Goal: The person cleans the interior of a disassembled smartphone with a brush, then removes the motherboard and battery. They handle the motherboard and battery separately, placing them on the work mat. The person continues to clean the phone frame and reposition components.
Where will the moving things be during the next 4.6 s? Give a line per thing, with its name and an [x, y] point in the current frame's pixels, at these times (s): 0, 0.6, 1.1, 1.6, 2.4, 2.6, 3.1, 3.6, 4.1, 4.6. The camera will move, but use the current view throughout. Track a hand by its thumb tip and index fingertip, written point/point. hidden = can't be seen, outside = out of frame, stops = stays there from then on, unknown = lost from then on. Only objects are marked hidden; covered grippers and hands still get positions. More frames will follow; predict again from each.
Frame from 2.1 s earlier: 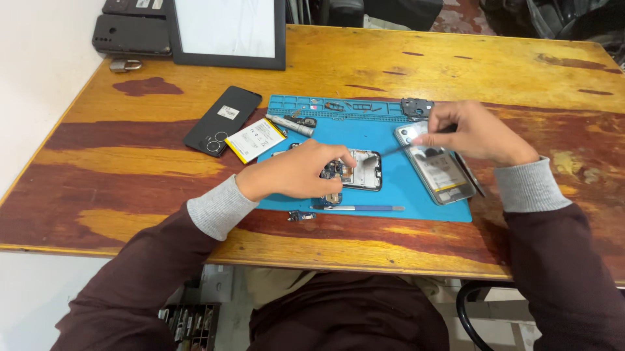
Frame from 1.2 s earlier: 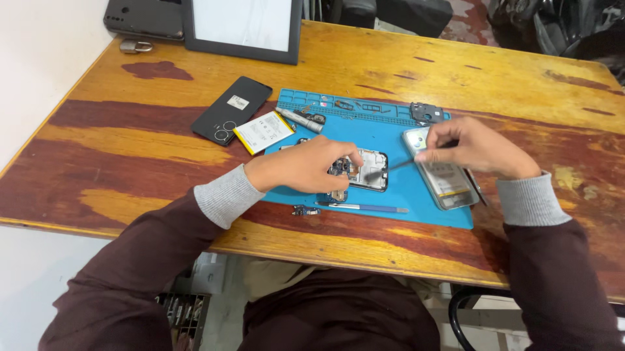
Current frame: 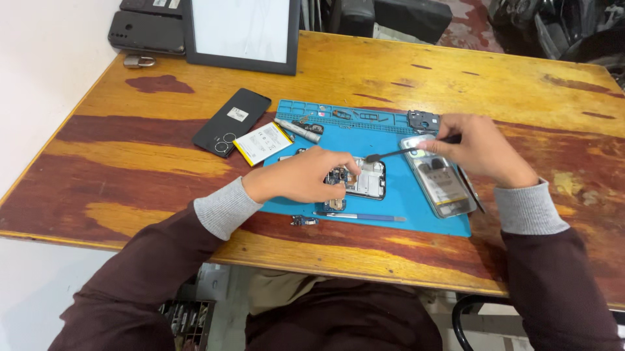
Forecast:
black cleaning brush: [412, 149] [411, 151] [410, 155] [409, 158] [407, 182] [406, 179] [426, 174] [410, 180] [417, 177] [404, 182]
right hand: [422, 148]/[441, 151] [421, 151]/[440, 151] [419, 157]/[439, 160] [416, 160]/[434, 167] [416, 178]/[430, 186] [420, 179]/[439, 188] [436, 173]/[454, 180] [419, 179]/[438, 187] [419, 179]/[440, 184] [414, 184]/[435, 189]

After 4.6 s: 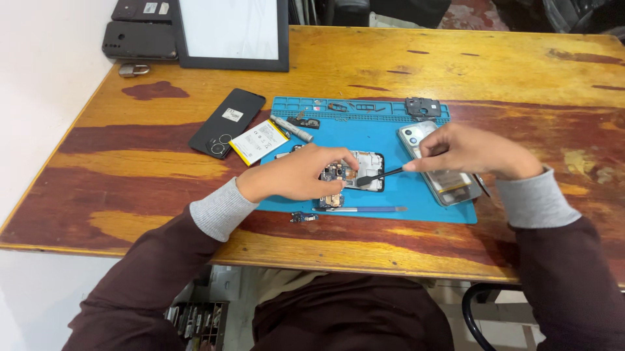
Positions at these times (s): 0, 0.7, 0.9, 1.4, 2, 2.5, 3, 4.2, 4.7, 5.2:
black cleaning brush: [401, 170] [419, 113] [410, 120] stops
phone motherboard: [330, 185] [328, 174] [328, 164] [342, 159] [369, 172] stops
left hand: [346, 188]/[358, 170] [341, 180]/[351, 142] [340, 178]/[349, 129] [353, 168]/[351, 116] [343, 176]/[347, 148] [349, 192]/[362, 157] [347, 198]/[358, 157] [353, 200]/[367, 164] [360, 203]/[374, 170] [359, 194]/[361, 145]
right hand: [416, 171]/[439, 174] [428, 118]/[440, 121] [421, 127]/[431, 126] [364, 184]/[359, 117] [370, 204]/[376, 154] [372, 201]/[384, 155] [371, 200]/[378, 153] [383, 203]/[379, 154] [388, 196]/[381, 161] [373, 199]/[371, 143]

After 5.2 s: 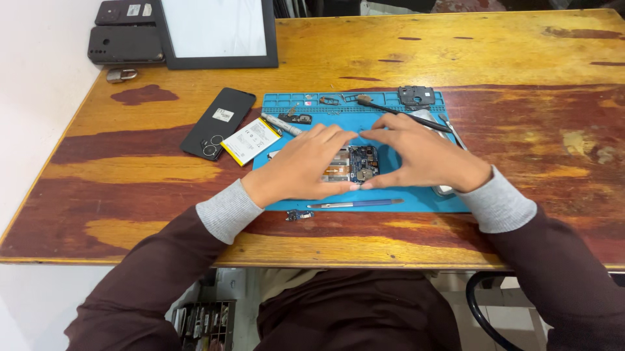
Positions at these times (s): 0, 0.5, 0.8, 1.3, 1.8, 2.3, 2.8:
left hand: [355, 188]/[354, 138] [354, 192]/[344, 158] [360, 176]/[347, 159] [358, 171]/[349, 159] stops
right hand: [369, 192]/[366, 135] [368, 194]/[367, 147] stops

